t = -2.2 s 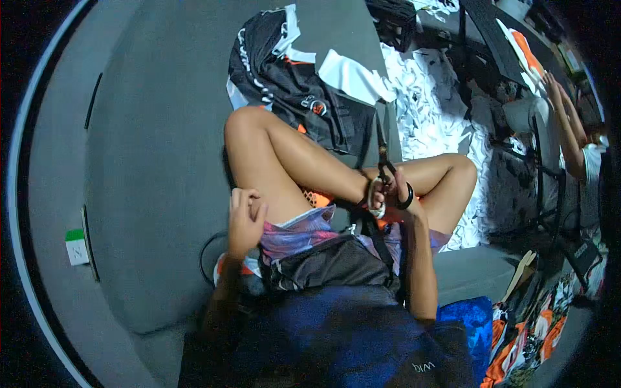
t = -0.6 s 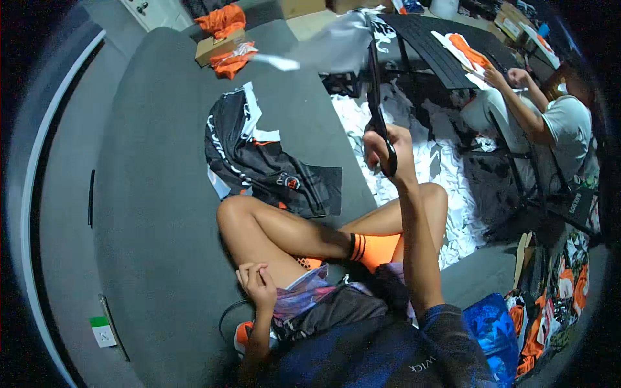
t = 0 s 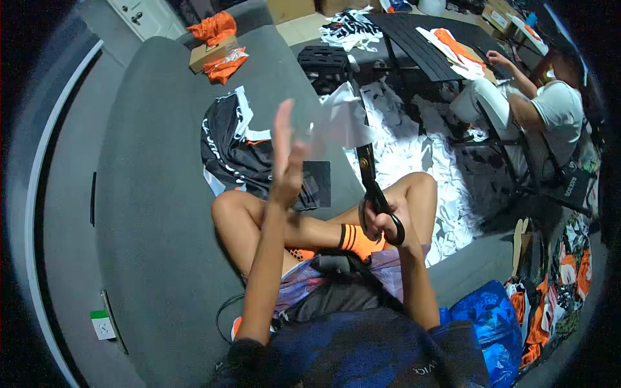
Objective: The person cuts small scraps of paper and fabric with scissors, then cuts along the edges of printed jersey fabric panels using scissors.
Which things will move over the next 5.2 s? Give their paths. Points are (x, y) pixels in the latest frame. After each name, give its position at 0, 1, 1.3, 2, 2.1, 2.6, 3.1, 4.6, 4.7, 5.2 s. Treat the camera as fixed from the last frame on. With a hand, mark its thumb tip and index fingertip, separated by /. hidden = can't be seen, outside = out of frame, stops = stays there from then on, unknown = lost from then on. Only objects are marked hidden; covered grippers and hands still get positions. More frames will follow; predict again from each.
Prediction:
large black scissors: (369, 177) (399, 205) (391, 207) (378, 216) (378, 216) (379, 217) (381, 216) (381, 217) (381, 217) (397, 219)
white fabric scrap: (340, 121) (415, 157) (400, 170) (393, 182) (386, 181) (388, 189) (386, 190) (383, 194) (382, 194) (396, 143)
left hand: (301, 147)/(294, 122) (407, 146)/(402, 143) (390, 166)/(385, 160) (378, 150)/(406, 155) (382, 155)/(404, 166) (385, 176)/(393, 193) (383, 183)/(386, 197) (377, 185)/(382, 194) (379, 188)/(383, 195) (401, 142)/(393, 146)
right hand: (373, 216)/(374, 223) (396, 249)/(387, 237) (390, 255)/(385, 246) (377, 266)/(373, 255) (378, 265)/(374, 254) (376, 262)/(368, 253) (386, 260)/(372, 257) (387, 250)/(380, 259) (385, 251)/(379, 260) (398, 243)/(388, 252)

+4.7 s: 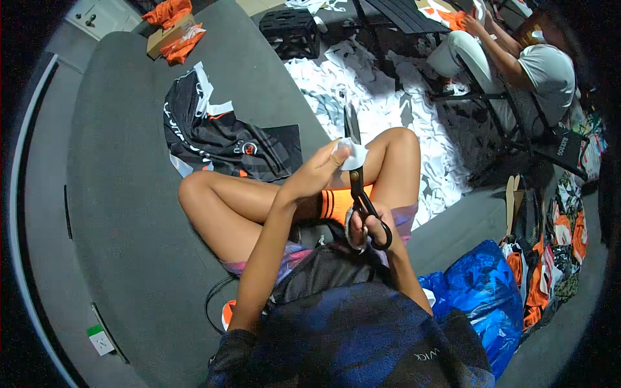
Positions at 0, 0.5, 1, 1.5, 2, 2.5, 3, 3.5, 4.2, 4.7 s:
large black scissors: (356, 180) (377, 181) (360, 181) (365, 183) (370, 171) (369, 171) (368, 168) (362, 185) (361, 183) (363, 165)
white fabric scrap: (353, 154) (365, 94) (375, 95) (378, 75) (384, 73) (377, 69) (374, 77) (363, 67) (355, 64) (348, 107)
left hand: (349, 147)/(356, 154) (372, 93)/(364, 99) (377, 86)/(374, 87) (361, 67)/(365, 66) (371, 62)/(382, 58) (354, 58)/(364, 52) (356, 75)/(367, 70) (346, 69)/(356, 65) (340, 69)/(345, 63) (347, 100)/(333, 97)
right hand: (364, 219)/(360, 229) (380, 208)/(371, 218) (378, 211)/(351, 218) (384, 214)/(354, 228) (398, 204)/(356, 217) (390, 205)/(352, 214) (382, 195)/(354, 204) (387, 223)/(354, 229) (383, 220)/(351, 227) (369, 210)/(356, 207)

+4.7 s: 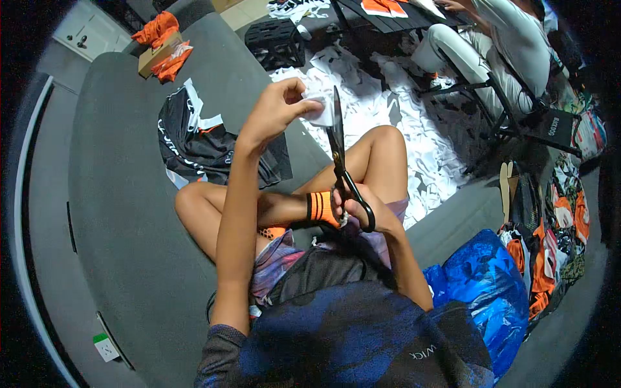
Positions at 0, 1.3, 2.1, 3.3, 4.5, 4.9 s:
large black scissors: (340, 163) (339, 170) (342, 176) (350, 181) (360, 181) (358, 177)
white fabric scrap: (320, 109) (316, 126) (322, 132) (327, 124) (322, 134) hidden
left hand: (318, 102)/(306, 101) (316, 127)/(306, 125) (323, 129)/(313, 127) (327, 118)/(324, 118) (319, 138)/(320, 129) (310, 146)/(307, 127)
right hand: (347, 205)/(338, 205) (340, 217)/(352, 213) (338, 225)/(352, 218) (347, 215)/(349, 218) (356, 206)/(359, 219) (360, 193)/(358, 213)

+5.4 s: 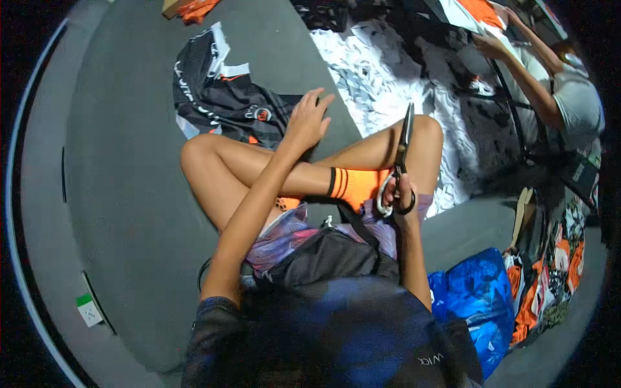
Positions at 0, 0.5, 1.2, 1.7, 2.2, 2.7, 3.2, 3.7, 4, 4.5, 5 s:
large black scissors: (402, 159) (405, 154) (404, 150) (395, 152) (340, 123) (334, 126) (339, 132) (339, 133) (335, 125) (337, 122) (347, 120)
black printed jersey panel: (233, 101) (225, 103) (231, 99) (237, 89) (238, 90) (246, 100) (252, 110) (251, 104) (244, 95) (236, 89) (236, 79)
left hand: (331, 117)/(334, 98) (329, 146)/(328, 144) (283, 73)/(274, 71) (310, 78)/(310, 75) (278, 116)/(272, 93) (228, 35)/(225, 35) (220, 24)/(215, 28) (236, 10)/(228, 11) (258, 31)/(244, 35) (269, 41)/(260, 34) (303, 77)/(295, 64)
right hand: (404, 173)/(390, 190) (416, 173)/(400, 191) (417, 173)/(399, 188) (406, 173)/(393, 190) (341, 141)/(343, 150) (335, 145)/(340, 153) (341, 153)/(352, 159) (341, 152)/(352, 157) (338, 145)/(352, 153) (341, 143)/(352, 157) (348, 138)/(351, 155)

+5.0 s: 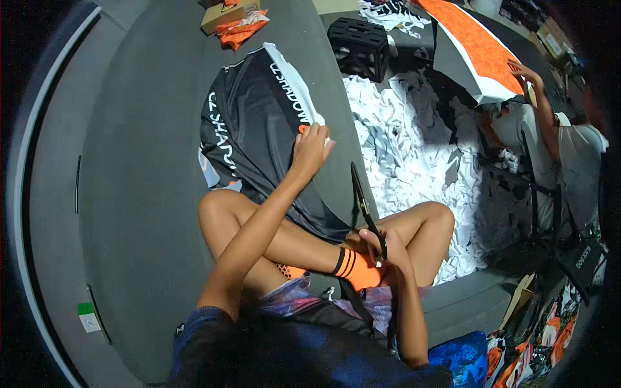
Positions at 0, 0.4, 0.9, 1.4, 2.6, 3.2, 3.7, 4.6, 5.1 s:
large black scissors: (366, 210) (367, 214) (364, 210) (363, 211) (349, 197) (347, 187) (348, 188) (345, 186) (342, 181)
black printed jersey panel: (262, 136) (264, 138) (274, 161) stops
left hand: (331, 147)/(326, 130) (330, 142)/(333, 140) (329, 109)/(338, 94) (314, 96)/(320, 81) (319, 160)/(328, 136) (319, 157)/(331, 133) unknown
right hand: (363, 231)/(362, 246) (363, 233)/(361, 246) (360, 230)/(365, 247) (359, 231)/(364, 246) (348, 220)/(363, 238) (342, 208)/(358, 219) (342, 209)/(362, 221) (341, 207)/(358, 219) (337, 200)/(356, 212)

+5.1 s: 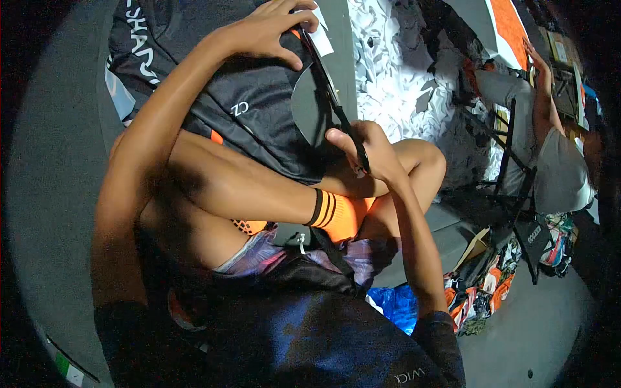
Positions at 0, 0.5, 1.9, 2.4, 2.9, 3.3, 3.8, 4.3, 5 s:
large black scissors: (335, 103) (336, 108) (326, 88) (323, 76) (324, 74) (324, 75) (321, 61) (320, 63) (324, 70)
left hand: (295, 63)/(321, 26) (295, 60)/(317, 22) (290, 41)/(298, 3) (290, 38)/outside (291, 36)/outside (289, 30)/outside (288, 24)/outside stops
right hand: (328, 132)/(348, 150) (331, 139)/(351, 156) (322, 118)/(339, 141) (318, 97)/(340, 125) (321, 96)/(345, 128) (321, 104)/(343, 131) (315, 78)/(343, 113) (312, 85)/(338, 115) (319, 92)/(343, 125)

